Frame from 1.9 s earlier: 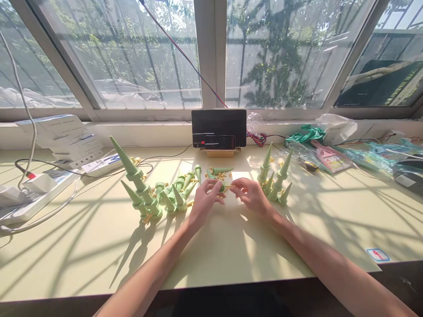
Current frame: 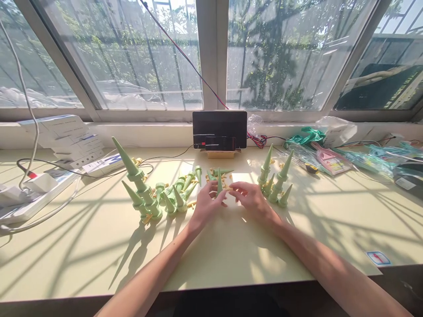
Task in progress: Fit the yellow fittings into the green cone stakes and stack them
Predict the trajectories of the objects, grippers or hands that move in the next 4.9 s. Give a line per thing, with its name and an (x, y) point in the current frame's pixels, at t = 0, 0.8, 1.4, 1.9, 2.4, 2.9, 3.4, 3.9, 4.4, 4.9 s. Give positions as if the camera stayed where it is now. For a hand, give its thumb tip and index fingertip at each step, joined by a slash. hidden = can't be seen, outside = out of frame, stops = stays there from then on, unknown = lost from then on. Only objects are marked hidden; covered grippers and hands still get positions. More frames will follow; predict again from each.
right hand: (229, 191)/(229, 191) (230, 191)/(231, 193) (231, 189)/(232, 198) (229, 193)/(229, 191) (231, 190)/(231, 198) (230, 192)/(228, 192) (229, 191)/(229, 193) (232, 188)/(235, 201) (229, 192)/(230, 193) (231, 189)/(231, 198)

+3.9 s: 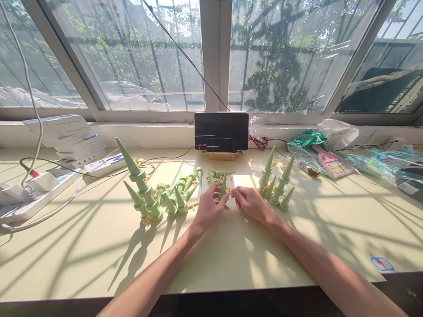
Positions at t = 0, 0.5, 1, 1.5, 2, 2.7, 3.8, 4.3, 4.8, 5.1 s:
right hand: (233, 190)/(236, 203) (230, 193)/(231, 195) (232, 190)/(233, 200) (230, 193)/(231, 195) (231, 192)/(230, 194) (233, 190)/(235, 201) (231, 193)/(230, 193) (232, 191)/(233, 199) (231, 192)/(232, 194) (231, 193)/(232, 196)

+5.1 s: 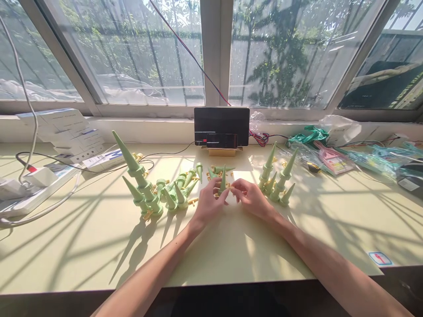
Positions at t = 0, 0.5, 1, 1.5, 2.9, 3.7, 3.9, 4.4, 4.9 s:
left hand: (232, 188)/(227, 182) (231, 189)/(227, 181) (231, 188)/(226, 183) (233, 189)/(231, 186) (233, 192)/(233, 191) stops
right hand: (231, 189)/(232, 191) (234, 187)/(237, 197) (231, 188)/(232, 195) (232, 189)/(233, 198) (231, 190)/(234, 201) stops

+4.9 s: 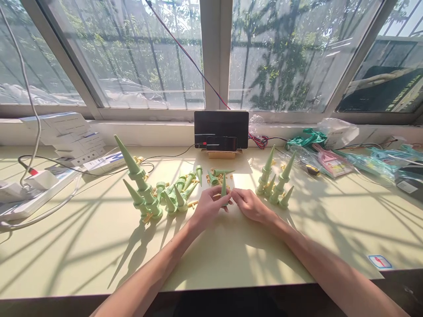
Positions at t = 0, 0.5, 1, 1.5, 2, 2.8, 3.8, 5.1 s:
green cone stake: (224, 188) (225, 190) (225, 190) (226, 190) (225, 188) (225, 188) (225, 189) (38, 162)
small yellow fitting: (229, 192) (230, 192) (231, 193) (231, 192) (231, 192) (230, 191) (231, 190) (80, 158)
left hand: (235, 197)/(234, 194) (233, 196)/(235, 195) (233, 196)/(235, 194) (235, 196)/(236, 195) (231, 188)/(232, 196) (231, 188)/(230, 196) (229, 193)/(229, 195) (78, 165)/(71, 168)
right hand: (232, 192)/(235, 205) (232, 192)/(237, 204) (231, 190)/(240, 203) (232, 188)/(240, 205) (233, 186)/(241, 203) (231, 189)/(237, 199) (235, 186)/(242, 196) (232, 196)/(241, 204)

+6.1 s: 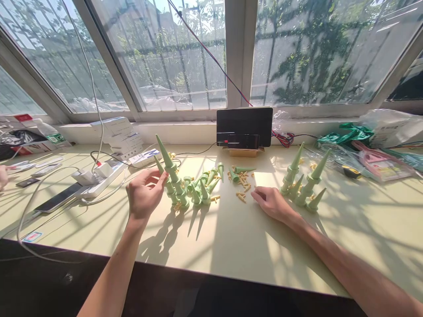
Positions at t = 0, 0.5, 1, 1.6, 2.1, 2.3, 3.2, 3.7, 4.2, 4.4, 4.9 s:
left hand: (167, 172)/(165, 173) (167, 174)/(166, 174) (149, 175)/(147, 171) (239, 181)/(241, 179) (237, 180)/(238, 179) (237, 179)/(237, 178) (243, 181)/(245, 177) (239, 176)/(235, 177) (232, 175)/(231, 178) (232, 173)/(232, 179) (240, 177)/(238, 181)
right hand: (253, 193)/(263, 201) (252, 193)/(264, 201) (253, 192)/(264, 201) (252, 193)/(263, 200) (251, 192)/(260, 201) (251, 192)/(260, 200) (252, 191)/(260, 200) (247, 197)/(242, 195) (246, 200)/(246, 202) (247, 202)/(248, 202) (249, 202)/(250, 200)

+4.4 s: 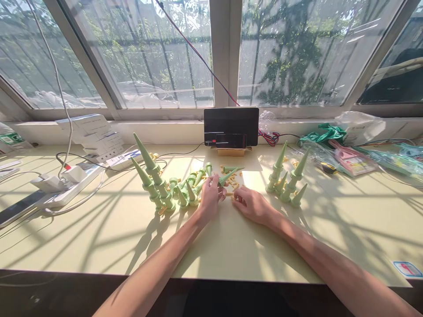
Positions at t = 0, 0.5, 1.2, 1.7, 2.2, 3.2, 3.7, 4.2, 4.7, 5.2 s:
green cone stake: (225, 178) (228, 179) (229, 184) (234, 187) (235, 185) (233, 185) (233, 183) stops
small yellow fitting: (230, 195) (235, 197) (237, 190) (238, 190) (237, 188) stops
left hand: (220, 174)/(220, 180) (228, 178)/(226, 181) (228, 183)/(229, 185) (231, 180)/(235, 188) (238, 183)/(235, 191) (235, 181)/(233, 189) (236, 181)/(233, 191) (237, 182)/(237, 190) (237, 184)/(241, 184) (237, 184)/(238, 191)
right hand: (236, 202)/(237, 203) (238, 202)/(239, 200) (239, 190)/(239, 195) (240, 191)/(236, 193) (240, 190)/(238, 191) (239, 190)/(238, 189) (239, 189)/(238, 189) (240, 189)/(239, 189) (243, 187)/(242, 194) (242, 185)/(240, 191)

